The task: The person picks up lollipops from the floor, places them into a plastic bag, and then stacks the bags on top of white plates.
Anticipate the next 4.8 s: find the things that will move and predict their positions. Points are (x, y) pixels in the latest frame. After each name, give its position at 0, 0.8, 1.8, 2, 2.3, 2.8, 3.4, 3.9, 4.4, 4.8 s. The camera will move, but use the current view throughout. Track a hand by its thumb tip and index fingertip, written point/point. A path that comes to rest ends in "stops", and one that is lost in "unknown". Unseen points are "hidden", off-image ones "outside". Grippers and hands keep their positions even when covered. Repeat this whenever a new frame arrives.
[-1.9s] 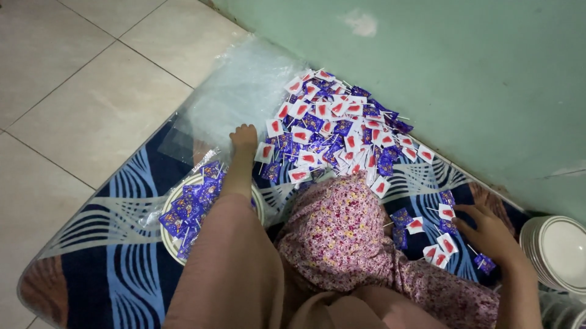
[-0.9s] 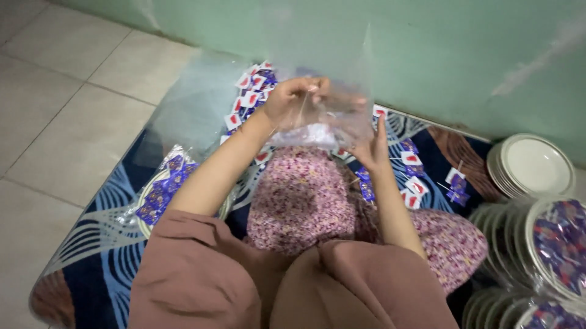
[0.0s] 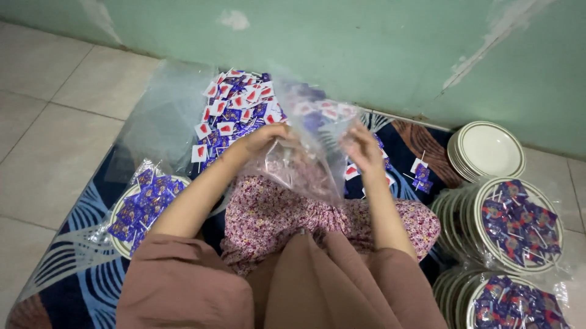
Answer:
clear plastic bag: (307, 142) (355, 149) (338, 173) (341, 169) (345, 168) (347, 178) (345, 175) (348, 178) (347, 169) (346, 169)
left hand: (291, 142)/(300, 144) (318, 141)/(319, 136) (304, 163)/(303, 158) (304, 157)/(305, 151) (308, 157)/(312, 150) (318, 189)/(320, 186) (302, 146)/(311, 149) (309, 161)/(310, 164) (318, 172)/(312, 153) (307, 159)/(307, 147)
right hand: (350, 129)/(357, 124) (402, 170)/(406, 167) (373, 205)/(376, 192) (380, 198)/(379, 193) (385, 199)/(383, 194) (396, 192)/(393, 195) (383, 182)/(386, 196) (401, 182)/(398, 194) (373, 188)/(388, 179) (372, 196)/(391, 169)

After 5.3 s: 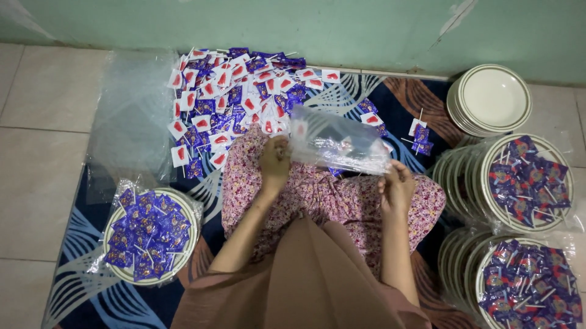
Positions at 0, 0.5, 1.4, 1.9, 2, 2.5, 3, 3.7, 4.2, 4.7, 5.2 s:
clear plastic bag: (339, 142) (343, 141) (339, 168) (339, 164) (341, 163) (341, 155) (341, 149) (343, 142) (346, 156) (349, 165) (341, 156)
left hand: (291, 149)/(287, 138) (309, 154)/(301, 135) (296, 152)/(298, 153) (294, 144)/(293, 153) (293, 150)/(291, 158) (311, 172)/(299, 145) (294, 155)/(291, 142) (307, 164)/(299, 142) (298, 162)/(302, 168) (305, 166)/(313, 161) (300, 157)/(297, 149)
right hand: (387, 169)/(393, 163) (388, 169)/(391, 165) (399, 175)/(398, 177) (394, 171)/(397, 172) (397, 168)/(399, 170) (375, 166)/(384, 165) (391, 168)/(403, 160) (388, 173)/(395, 166) (401, 174)/(400, 174) (407, 173)/(408, 174) (385, 174)/(389, 167)

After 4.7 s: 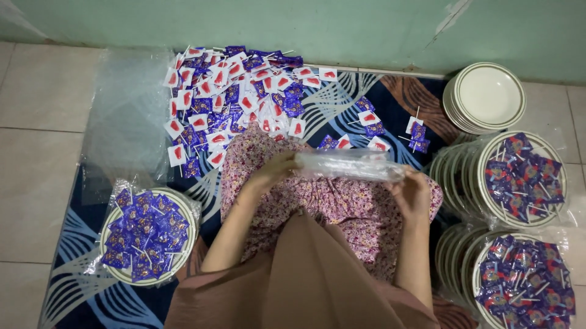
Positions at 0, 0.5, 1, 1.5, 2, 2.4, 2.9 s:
clear plastic bag: (348, 164) (340, 155) (346, 137) (354, 152) (335, 158) (352, 126) (301, 95)
left hand: (305, 165)/(312, 160) (298, 157)/(296, 148) (290, 151)/(297, 143) (308, 172)/(316, 174) (299, 148)/(308, 137) (296, 159)/(309, 147) (267, 123)/(277, 109)
right hand: (405, 172)/(407, 173) (383, 174)/(388, 166) (384, 173)/(388, 163) (403, 168)/(406, 159) (370, 180)/(364, 180) (381, 168)/(385, 170) (435, 112)/(438, 107)

